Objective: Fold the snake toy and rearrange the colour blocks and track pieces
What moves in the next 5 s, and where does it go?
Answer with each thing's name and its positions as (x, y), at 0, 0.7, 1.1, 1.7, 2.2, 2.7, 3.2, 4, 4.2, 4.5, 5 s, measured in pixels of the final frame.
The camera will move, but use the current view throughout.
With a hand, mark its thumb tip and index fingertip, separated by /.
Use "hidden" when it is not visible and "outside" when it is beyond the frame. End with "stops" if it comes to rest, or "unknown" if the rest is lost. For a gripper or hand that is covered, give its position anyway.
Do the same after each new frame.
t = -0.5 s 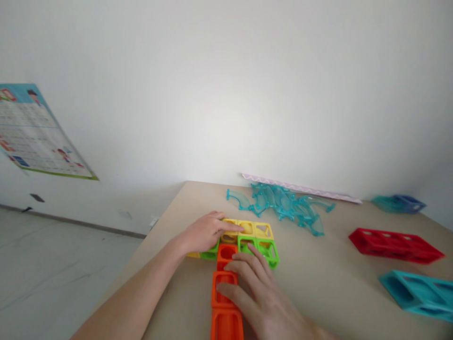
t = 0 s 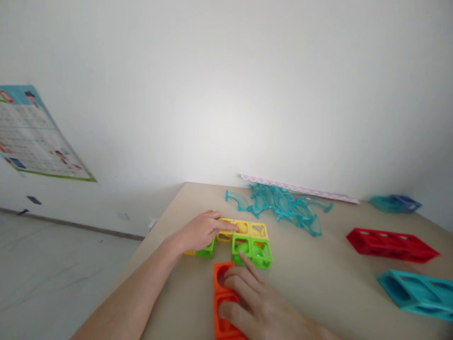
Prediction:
orange block bar: (228, 302) (274, 260) (265, 266) (265, 279) (268, 283) (266, 285) (270, 281) (269, 278) stops
green block cluster: (243, 249) (229, 238) (222, 246) (199, 233) (197, 224) stops
yellow cube block: (241, 229) (230, 217) (233, 227) (219, 224) stops
yellow cube block: (226, 229) (214, 214) (215, 214) (211, 211) stops
yellow cube block: (258, 231) (244, 222) (243, 244) (216, 243) stops
yellow cube block: (189, 252) (178, 241) (183, 246) (174, 217) stops
left hand: (221, 225)/(238, 226) (215, 240)/(228, 223) (220, 240)/(228, 228) (202, 225)/(217, 225) (266, 314)/(279, 293) (256, 289)/(264, 292) (270, 273)/(257, 269) (274, 270)/(276, 264) (274, 270)/(273, 265) (272, 268)/(270, 252) (274, 274)/(276, 261)
right hand: (230, 326)/(221, 314) (277, 287)/(266, 252) (268, 304)/(258, 259) outside/(257, 269) (274, 256)/(265, 243) (276, 259)/(279, 254) (279, 237)/(282, 247) (292, 245)/(291, 246) (281, 245)/(290, 250) (289, 237)/(288, 242) (287, 244)/(287, 244)

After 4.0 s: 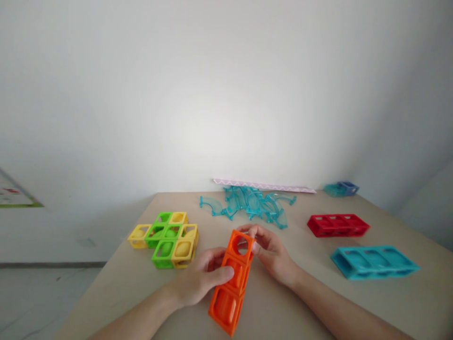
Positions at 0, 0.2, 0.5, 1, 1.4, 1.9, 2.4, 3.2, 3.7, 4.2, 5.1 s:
orange block bar: (233, 280) (232, 281) (233, 279) (233, 279) (231, 277) (232, 277) (234, 278) (239, 250) (245, 252) outside (422, 311)
left hand: (237, 272)/(242, 264) (238, 272)/(241, 265) (236, 270)/(238, 253) (237, 275)/(242, 261) (236, 275)/(241, 258) (235, 273)/(237, 258) (236, 271)/(238, 257) (235, 234)/(239, 231) (226, 232)/(237, 231) (226, 234)/(236, 236) (228, 234)/(236, 235)
right hand: (252, 243)/(254, 244) (243, 244)/(254, 247) (250, 235)/(252, 240) (248, 242)/(251, 242) (249, 235)/(249, 238) (252, 227)/(246, 248) (254, 229)/(242, 250) (246, 234)/(235, 233) (243, 249)/(236, 228) outside/(388, 302) (360, 267)/(346, 236)

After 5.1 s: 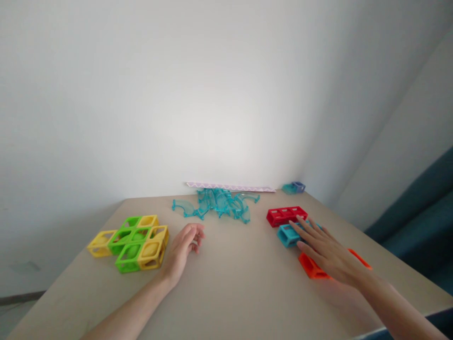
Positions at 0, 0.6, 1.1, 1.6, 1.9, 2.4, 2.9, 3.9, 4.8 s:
green block cluster: (130, 242) (130, 242) (138, 256) (170, 253) (184, 249) (187, 246) (181, 255) (176, 260) (167, 262)
yellow cube block: (159, 235) (159, 235) (165, 235) (196, 262) (211, 250) (210, 241) (203, 245) (182, 225) (169, 221)
yellow cube block: (148, 222) (148, 222) (156, 221) (190, 236) (196, 229) (193, 227) (189, 228) hidden (184, 226)
yellow cube block: (151, 254) (151, 254) (157, 256) (184, 288) (209, 271) (212, 263) (200, 270) (196, 253) (174, 255)
yellow cube block: (102, 244) (102, 244) (107, 237) (158, 236) (159, 244) (161, 253) (144, 246) (154, 256) (154, 256)
left hand: (194, 229)/(203, 231) (205, 236)/(211, 238) (151, 221)/(151, 216) (153, 220)/(161, 216) (165, 219)/(171, 221) (175, 226)/(180, 223) (196, 250)/(196, 231) (182, 225)/(174, 220) (169, 213)/(163, 218)
right hand: (299, 245)/(291, 223) (256, 248)/(246, 227) (193, 257)/(186, 237) (195, 253)/(190, 230) (207, 237)/(200, 225) (207, 232)/(209, 237) (201, 241)/(205, 242) (199, 248)/(190, 232) (181, 273)/(178, 242)

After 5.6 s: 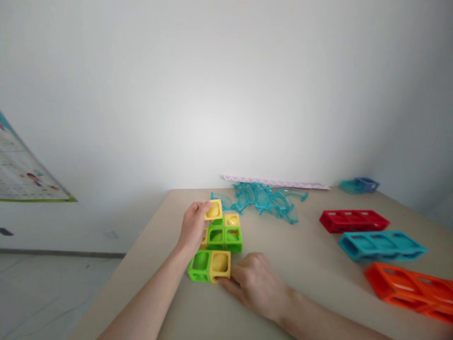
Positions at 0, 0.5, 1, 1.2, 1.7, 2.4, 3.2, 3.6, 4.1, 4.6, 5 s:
yellow cube block: (213, 210) (224, 216) (224, 217) (225, 217) (223, 216) (223, 222) (226, 225) (230, 228) (227, 223) (224, 225) (196, 207)
yellow cube block: (232, 221) (232, 221) (237, 223) (239, 224) (243, 226) (244, 222) (251, 221) (255, 228) (255, 222) (247, 227) (214, 198)
left hand: (209, 202)/(209, 209) (219, 208)/(217, 213) (222, 208)/(219, 214) (223, 210)/(220, 215) (220, 208)/(219, 215) (230, 225)/(222, 221) (235, 236)/(228, 219) (239, 239)/(233, 220) (236, 234)/(224, 219) (238, 240)/(228, 211) (208, 202)/(204, 196)
right hand: (223, 278)/(238, 286) (237, 243)/(240, 253) (243, 236)/(235, 232) (241, 237)/(237, 234) (243, 238)/(249, 240) (249, 222)/(245, 237) (249, 234)/(256, 217) (249, 235)/(246, 219) (249, 228)/(246, 215) (242, 236)/(243, 218) (227, 280)/(224, 257)

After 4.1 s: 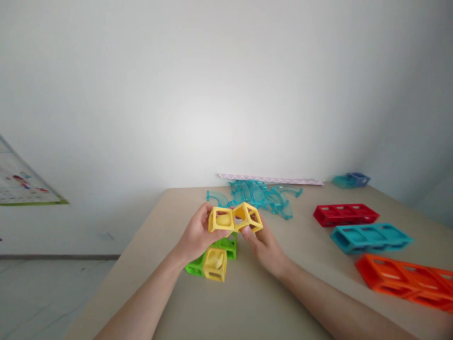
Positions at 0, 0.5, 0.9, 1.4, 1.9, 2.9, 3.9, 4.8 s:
green block cluster: (219, 246) (219, 246) (219, 246) (219, 246) (219, 246) (219, 246) (209, 244) (223, 242)
yellow cube block: (222, 220) (218, 223) (190, 205) (212, 218) (217, 221) (216, 225) (165, 195) (196, 210)
yellow cube block: (248, 218) (241, 223) (208, 196) (232, 214) (237, 219) (232, 210) (175, 184) (204, 201)
yellow cube block: (216, 264) (216, 264) (216, 264) (217, 263) (210, 277) (255, 223) (180, 208) (199, 220)
yellow cube block: hidden hidden (189, 237) (189, 237) (189, 237) (189, 237) (189, 237) (204, 242)
left hand: (230, 231)/(219, 217) (233, 236)/(223, 209) (202, 200)/(198, 194) (225, 216)/(221, 208) (230, 221)/(223, 211) (230, 224)/(229, 213) (173, 194)/(177, 192) (197, 204)/(200, 206)
right hand: (244, 225)/(240, 212) (237, 233)/(238, 215) (222, 277)/(219, 255) (219, 282)/(224, 274) (209, 310)/(222, 288) (264, 208)/(252, 215) (218, 283)/(211, 239) (221, 277)/(215, 240)

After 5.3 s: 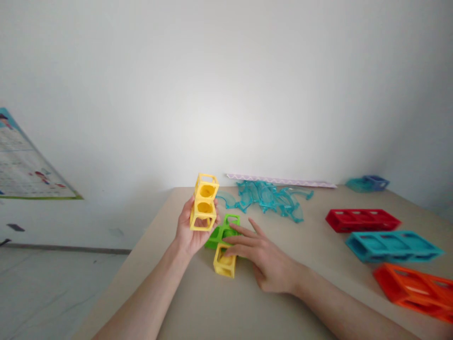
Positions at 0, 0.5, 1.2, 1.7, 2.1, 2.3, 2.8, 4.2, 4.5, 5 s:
green block cluster: (224, 233) (227, 248) stops
yellow cube block: hidden hidden hidden hidden (223, 223) (221, 220) (223, 222) (229, 247) (231, 247) (262, 228)
yellow cube block: (207, 187) (219, 197) (217, 196) (220, 196) (235, 204) (231, 201) (235, 205) (229, 222) (231, 222) (260, 208)
yellow cube block: (203, 214) (214, 220) (212, 220) (216, 221) (242, 235) (240, 232) (241, 236) (251, 250) (254, 250) (283, 230)
yellow cube block: (225, 260) (221, 270) (229, 275) (248, 290) (269, 215) (255, 212) (254, 217) (253, 223) (257, 224) (282, 209)
left hand: (198, 197)/(209, 195) (210, 202)/(218, 204) (209, 202)/(218, 202) (211, 202)/(218, 201) (235, 221)/(236, 213) (233, 217)/(234, 209) (237, 220)/(232, 210) (245, 236)/(241, 217) (246, 238)/(240, 213) (227, 210)/(226, 208)
right hand: (260, 273)/(225, 257) (232, 282)/(224, 277) (236, 273)/(230, 279) (248, 284)/(260, 289) (265, 221)/(269, 219) (260, 227)/(260, 222) (257, 231)/(255, 221) (252, 237)/(255, 208) (256, 237)/(259, 211) (284, 216)/(286, 201)

